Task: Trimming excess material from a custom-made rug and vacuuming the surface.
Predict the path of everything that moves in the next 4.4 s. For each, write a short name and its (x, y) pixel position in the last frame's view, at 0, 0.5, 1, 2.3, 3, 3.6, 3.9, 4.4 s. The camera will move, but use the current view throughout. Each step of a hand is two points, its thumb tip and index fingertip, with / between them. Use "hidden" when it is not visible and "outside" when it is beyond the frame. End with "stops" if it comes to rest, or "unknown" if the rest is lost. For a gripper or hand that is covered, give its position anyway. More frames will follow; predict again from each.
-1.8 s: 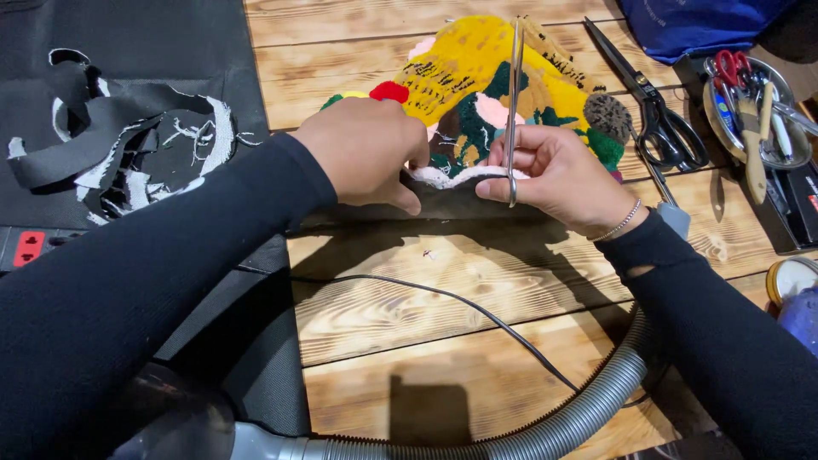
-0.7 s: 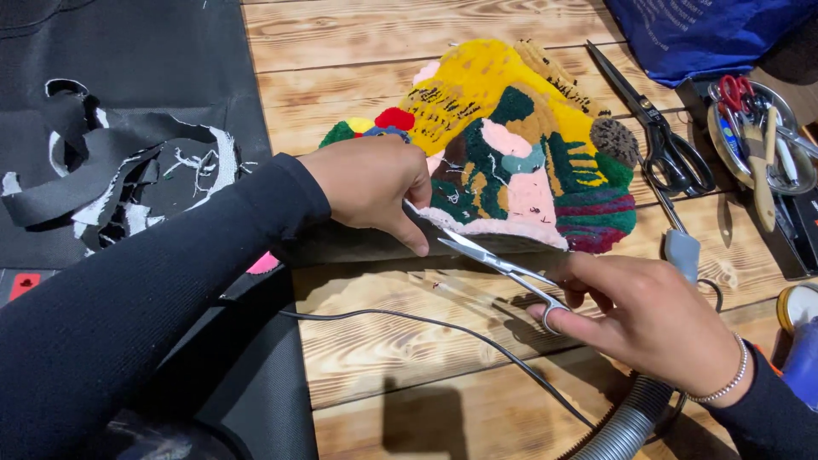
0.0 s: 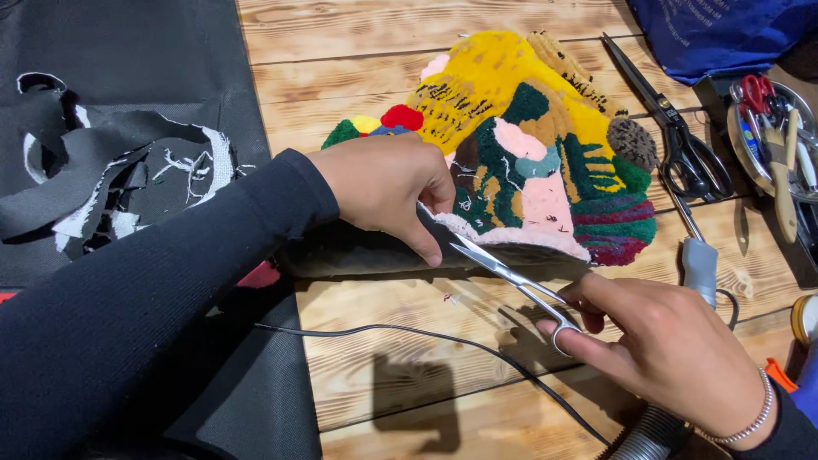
colorful tufted rug: (492, 158) (493, 158) (496, 156) (497, 156) (496, 158) (484, 167) (476, 170) (451, 187)
silver scissors: (514, 277) (521, 274) (520, 263) (536, 290) (540, 344) (482, 365) stops
left hand: (433, 265)/(426, 224) (434, 266)/(438, 218) (436, 266)/(441, 219) (457, 253)/(463, 235) (459, 257)/(472, 229) (450, 291)/(439, 288) (419, 358)/(428, 331) (391, 407)/(441, 350)
right hand: (556, 337)/(580, 315) (564, 328)/(584, 292) (582, 302)/(586, 273) (591, 348)/(613, 318) (586, 388)/(590, 358) (532, 402)/(530, 384) (527, 424)/(515, 399) (494, 367)/(459, 310)

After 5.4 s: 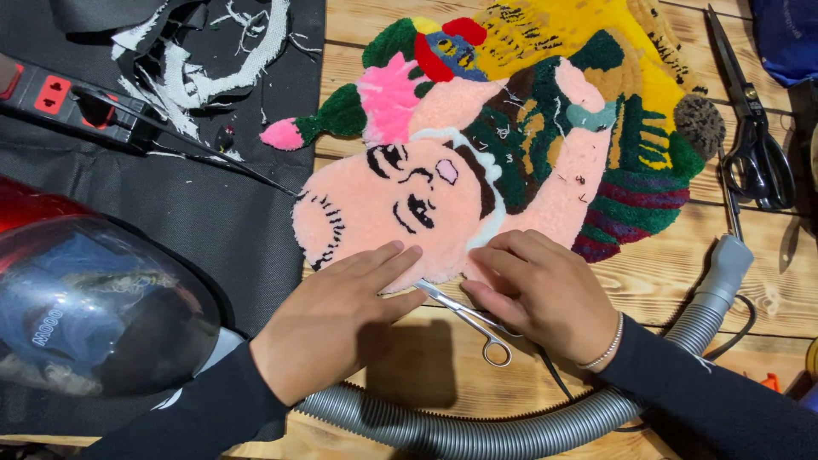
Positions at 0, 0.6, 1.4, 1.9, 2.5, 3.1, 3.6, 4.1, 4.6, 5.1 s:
colorful tufted rug: (501, 132) (501, 132) (501, 132) (501, 132) (501, 132) (501, 132) (501, 132) (501, 132) (543, 146) (540, 155)
gray ribbed vacuum hose with nozzle: (562, 428) (562, 428) (541, 442) outside outside outside outside (573, 432) (562, 442) (549, 388)
red handheld vacuum cleaner: (70, 294) (70, 294) (70, 294) (48, 300) (64, 295) (61, 293) (51, 318) outside stops
left hand: (382, 334)/(424, 293) (407, 313)/(437, 249) (115, 296)/(93, 239) outside outside outside (19, 243)/outside (463, 158)/(455, 87) (484, 185)/(466, 91) (505, 178)/(443, 127)
right hand: (471, 290)/(476, 256) (538, 212)/(545, 212) (668, 281)/(738, 230) (589, 269)/(598, 205) (567, 233)/(556, 199) (638, 238)/(620, 217) (598, 204)/(584, 188) (670, 213)/(655, 214) (606, 160)/(592, 159) (681, 178)/(690, 168)

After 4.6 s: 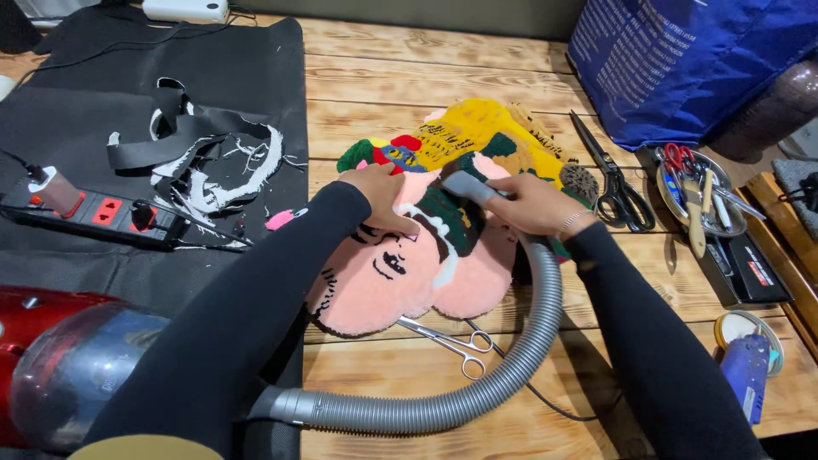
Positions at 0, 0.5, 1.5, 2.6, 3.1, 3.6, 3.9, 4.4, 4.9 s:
gray ribbed vacuum hose with nozzle: (498, 386) (497, 379) (559, 435) outside outside outside (605, 459) (604, 446) (588, 422)
left hand: (417, 236)/(395, 182) (431, 231)/(384, 207) (438, 226)/(399, 177) (438, 218)/(411, 166) (468, 252)/(466, 195) (466, 259)/(465, 200) (455, 261)/(457, 208) (441, 235)/(444, 197) (443, 230)/(447, 192)
right hand: (484, 200)/(482, 206) (542, 210)/(551, 207) (537, 252)/(523, 249) (555, 304)/(545, 278) (538, 325)/(524, 311) (537, 330)/(524, 316) (534, 337)/(520, 298) (509, 338)/(490, 297) (495, 324)/(478, 291)

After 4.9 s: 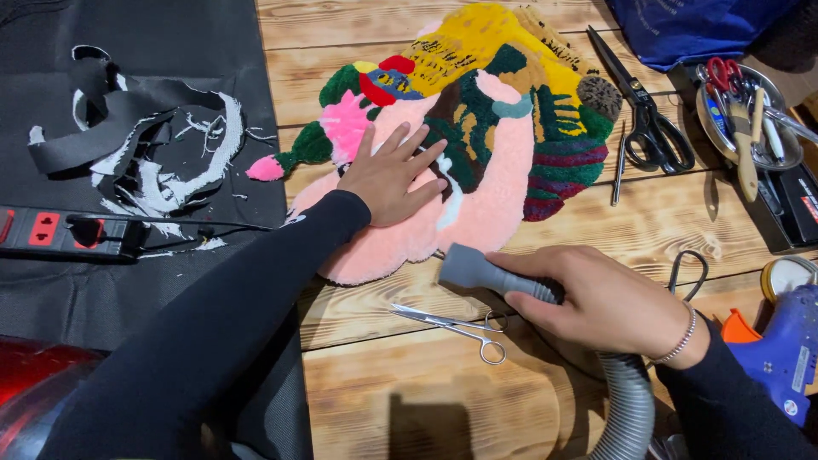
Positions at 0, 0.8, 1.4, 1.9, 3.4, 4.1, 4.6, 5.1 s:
silver scissors: (451, 326) (451, 326) (451, 326) (451, 326) (497, 332) (530, 277) (522, 263) (512, 258)
gray ribbed vacuum hose with nozzle: (630, 415) (621, 402) (629, 408) (624, 384) (619, 314) stops
left hand: (441, 188)/(443, 141) (441, 185)/(435, 142) (474, 226)/(480, 169) (467, 248)/(486, 190) (449, 326)/(450, 315) (505, 224)/(534, 195) (508, 197)/(514, 155) (506, 196)/(512, 152)
right hand: (512, 302)/(489, 262) (526, 282)/(505, 232) (560, 290)/(543, 244) (568, 273)/(554, 231) (496, 349)/(492, 314) (517, 305)/(512, 321) (501, 291)/(536, 322) (489, 284)/(514, 317)

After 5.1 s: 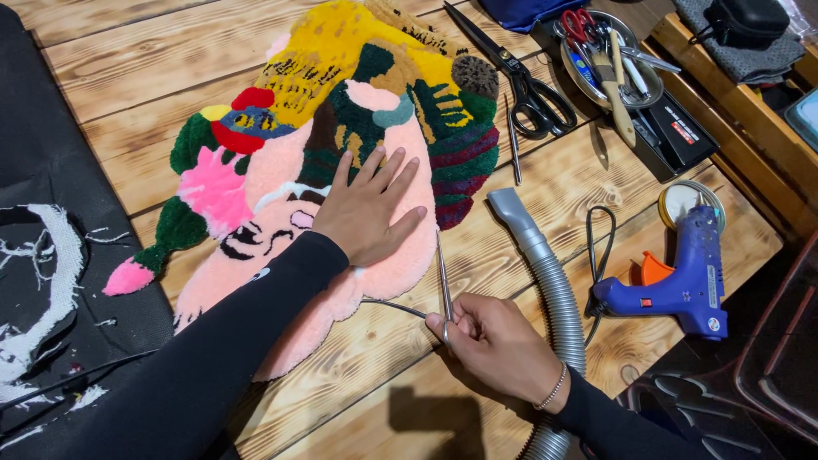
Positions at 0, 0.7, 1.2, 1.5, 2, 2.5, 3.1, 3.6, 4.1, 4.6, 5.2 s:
silver scissors: (445, 289) (444, 288) (443, 289) (445, 285) (443, 283) (443, 281) (446, 278) (445, 281) (522, 195) (525, 214) (564, 231)
gray ribbed vacuum hose with nozzle: (567, 339) (567, 339) (567, 339) (567, 339) (567, 339) (567, 339) (567, 339) (567, 339) (563, 342) (602, 358) (626, 375)
slim metal tweezers: (513, 143) (513, 143) (513, 143) (513, 143) (513, 143) (513, 143) (513, 143) (513, 143) (513, 143) (513, 143) (536, 201)
left hand: (420, 212)/(412, 160) (422, 214)/(412, 159) (421, 213)/(411, 159) (422, 213)/(412, 160) (422, 213)/(412, 159) (422, 212)/(412, 158) (422, 213)/(412, 159) (423, 213)/(413, 158) (424, 215)/(414, 160) (428, 214)/(417, 159) (521, 189)/(523, 184)
right hand: (430, 319)/(465, 344) (426, 315)/(461, 339) (427, 320)/(466, 340) (427, 314)/(467, 340) (427, 307)/(462, 331) (428, 314)/(466, 339) (430, 306)/(464, 332) (432, 311)/(466, 333) (511, 235)/(546, 214) (530, 263)/(553, 232) (558, 282)/(581, 257)

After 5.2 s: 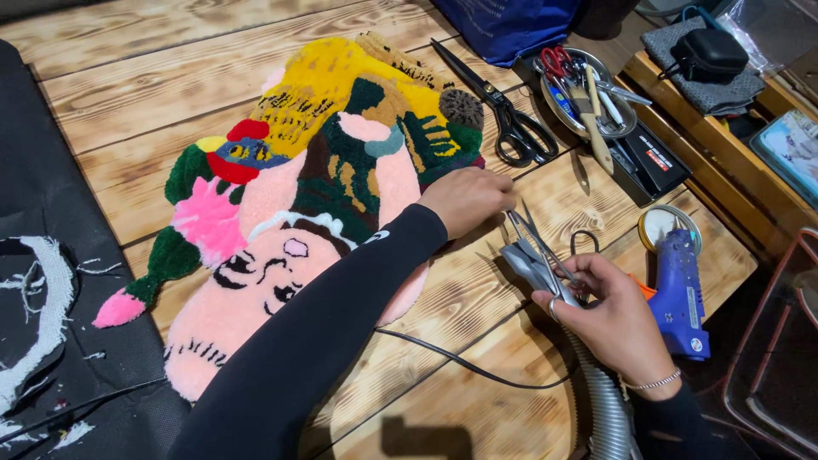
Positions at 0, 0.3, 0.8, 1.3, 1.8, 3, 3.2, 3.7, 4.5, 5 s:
silver scissors: (542, 250) (601, 252) (466, 252) (479, 242) (481, 236) (518, 249) (503, 253) (435, 310) (427, 301) (426, 300)
gray ribbed vacuum hose with nozzle: (603, 390) (623, 390) (557, 376) (569, 375) (536, 366) (564, 361) (538, 358) (336, 393) (319, 396) (315, 393)
slim metal tweezers: (514, 222) (519, 182) (364, 89) stops
left hand: (501, 210)/(503, 206) (487, 162)/(504, 154) (404, 185)/(401, 157) (416, 224)/(409, 175) (443, 250)/(457, 260) (440, 254)/(472, 270) (424, 215)/(455, 234) (370, 232)/(351, 254) (387, 257)/(363, 285) (385, 254)/(365, 285)
right hand: (538, 300)/(559, 275) (580, 298)/(603, 281) (469, 301)/(486, 276) (489, 291)/(505, 266) (477, 284)/(473, 271) (512, 279)/(510, 282) (504, 298)/(505, 296) (426, 346)/(457, 356) (418, 342)/(447, 352) (418, 339)/(445, 349)

